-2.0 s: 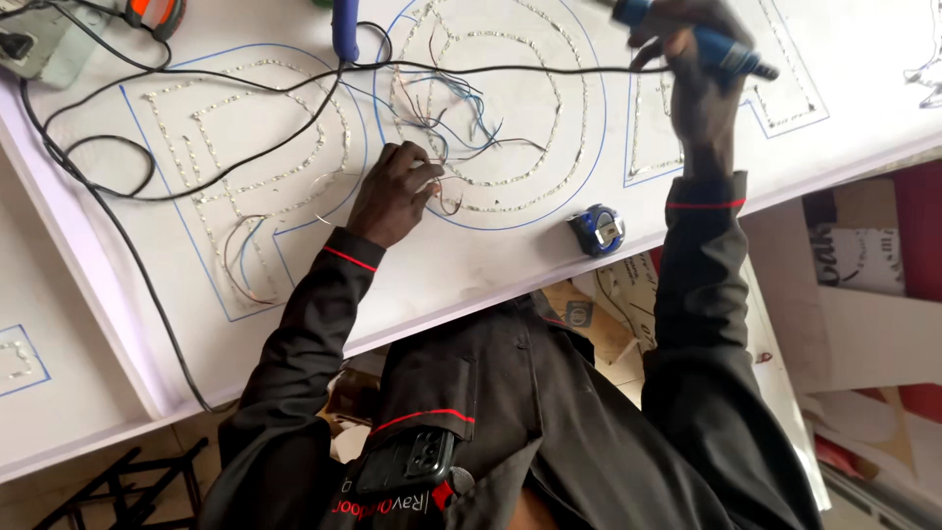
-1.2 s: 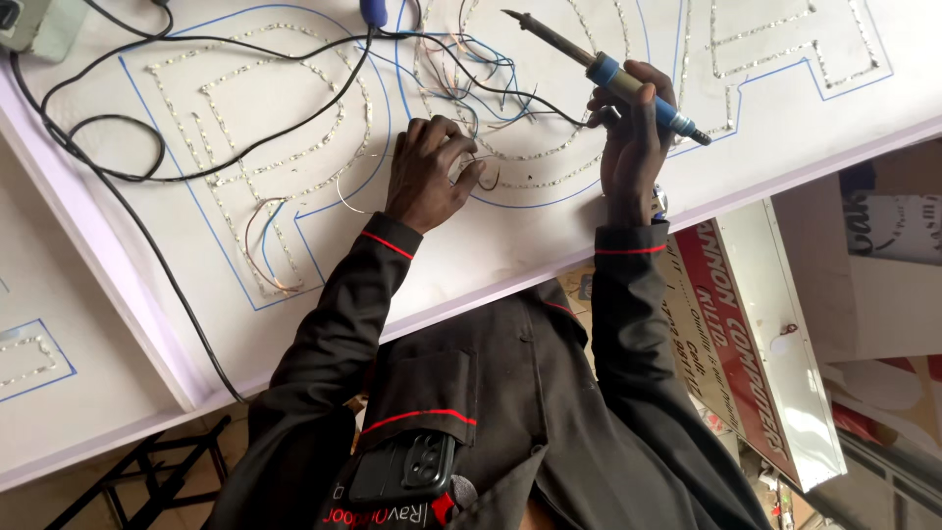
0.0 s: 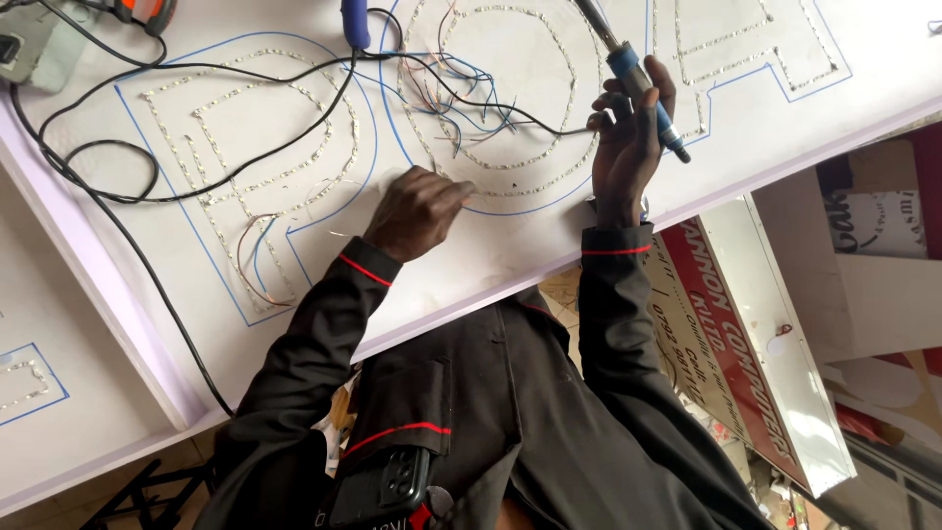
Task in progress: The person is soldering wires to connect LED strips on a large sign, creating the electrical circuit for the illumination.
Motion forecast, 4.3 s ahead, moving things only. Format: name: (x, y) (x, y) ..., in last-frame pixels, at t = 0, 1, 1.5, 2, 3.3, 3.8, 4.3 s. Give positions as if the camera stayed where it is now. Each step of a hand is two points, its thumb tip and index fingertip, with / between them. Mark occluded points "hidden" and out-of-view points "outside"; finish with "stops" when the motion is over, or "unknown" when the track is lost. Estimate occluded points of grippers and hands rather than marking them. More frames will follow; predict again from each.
blue-handled soldering iron: (626, 65) (588, 135) (568, 151) (576, 144) (557, 160) (539, 156) (536, 156)
left hand: (463, 197)/(473, 191) (443, 190)/(452, 187) (446, 185)/(440, 193) (444, 200)/(439, 202) (447, 202)/(443, 208) (435, 192)/(435, 201) (433, 194)/(432, 201)
right hand: (650, 91)/(650, 62) (616, 125)/(608, 120) (578, 126)/(571, 137) (598, 123)/(587, 132) (564, 137)/(560, 145) (543, 144)/(541, 143) (542, 144)/(540, 146)

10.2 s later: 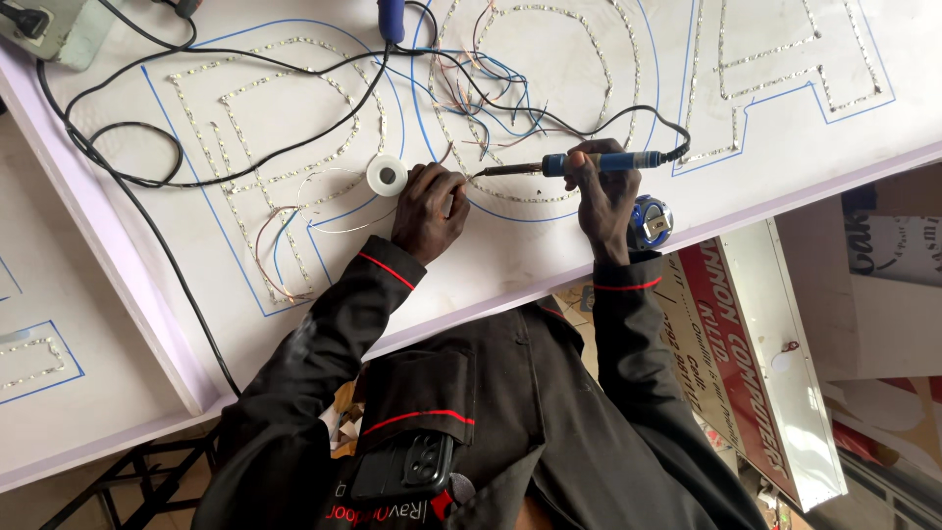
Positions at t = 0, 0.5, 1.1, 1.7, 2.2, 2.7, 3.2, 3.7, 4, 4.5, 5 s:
blue-handled soldering iron: (565, 165) (564, 164) (563, 165) (565, 166) (564, 167) (575, 163) (629, 153) (667, 134) (664, 134) (648, 139) (607, 159)
left hand: (456, 187)/(464, 187) (459, 187)/(467, 186) (460, 185)/(467, 184) (462, 185)/(469, 183) (463, 183)/(470, 182) (461, 180)/(465, 181) (455, 198)/(478, 197) (562, 152)/(578, 145) (571, 147)/(583, 138) (494, 166)/(499, 166) (452, 184)/(465, 183)
right hand: (576, 155)/(571, 153) (574, 154)/(568, 153) (574, 155)/(567, 152) (576, 157)/(570, 154) (575, 156)/(567, 154) (593, 151)/(583, 151) (652, 137)/(636, 145) (707, 147)/(680, 133) (704, 145)/(679, 133) (691, 143)/(659, 134) (647, 142)/(618, 144)

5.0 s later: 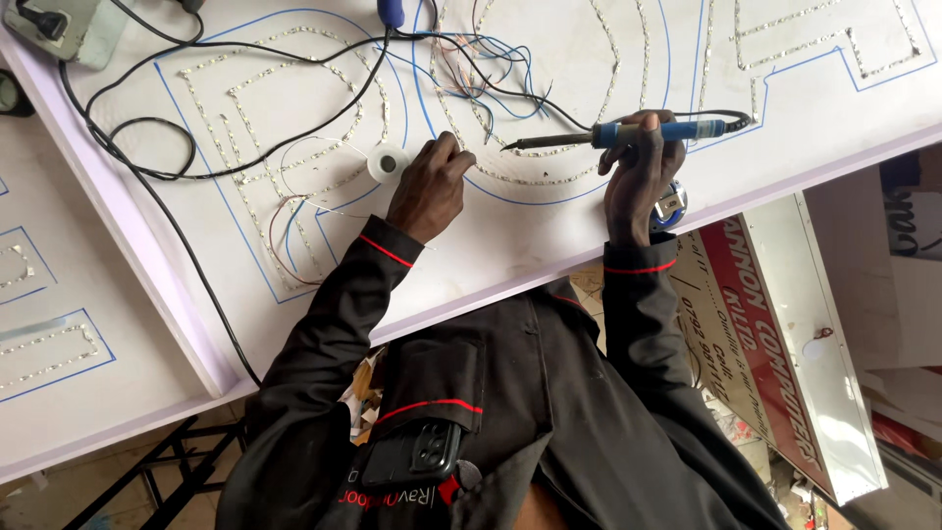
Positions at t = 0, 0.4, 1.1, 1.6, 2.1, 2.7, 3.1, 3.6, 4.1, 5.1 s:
blue-handled soldering iron: (612, 135) (592, 140) (572, 140) (570, 143) (564, 145) (564, 145) (566, 145) (584, 139) (594, 137) (642, 127)
left hand: (456, 169)/(469, 167) (451, 166)/(465, 168) (465, 158)/(465, 163) (442, 164)/(463, 166) (454, 159)/(466, 164) (456, 159)/(464, 165) (457, 159)/(465, 163) (456, 155)/(464, 160) (451, 155)/(465, 148) (476, 126)/(478, 132)
right hand: (653, 115)/(624, 119) (626, 118)/(603, 124) (595, 125)/(579, 127) (593, 127)/(581, 135) (586, 133)/(574, 135) (587, 132)/(575, 136) (589, 133)/(577, 135) (612, 123)/(598, 130) (627, 121)/(611, 130) (680, 118)/(655, 129)

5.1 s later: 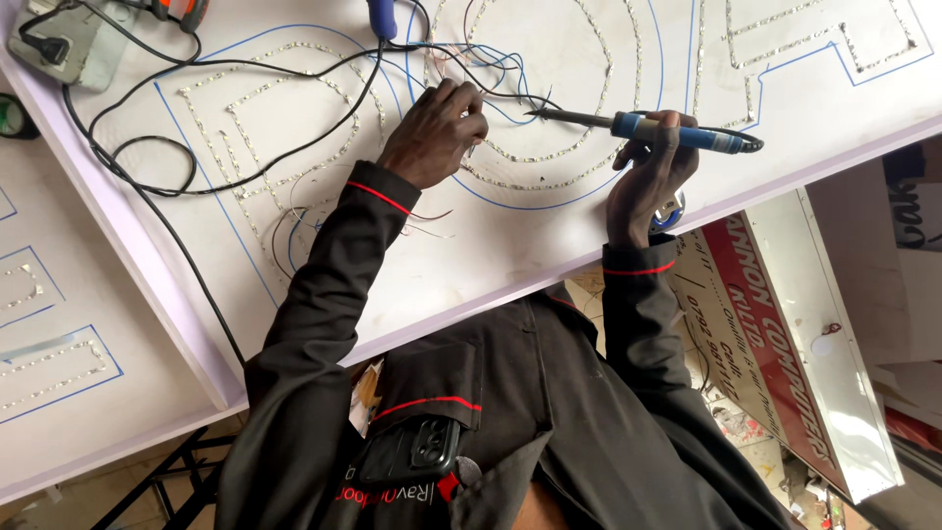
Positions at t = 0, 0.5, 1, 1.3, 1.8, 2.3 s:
blue-handled soldering iron: (636, 127) (655, 113) (652, 115) (647, 111) (639, 124) (591, 142)
left hand: (472, 131)/(473, 137) (517, 129)/(520, 130) (473, 123)/(487, 130) (521, 144)/(514, 131) (454, 123)/(473, 133) (443, 151)/(461, 159)
right hand: (673, 117)/(649, 128) (699, 116)/(673, 118) (694, 116)/(666, 116) (690, 112)/(664, 114) (680, 114)/(653, 130) (622, 122)/(604, 135)

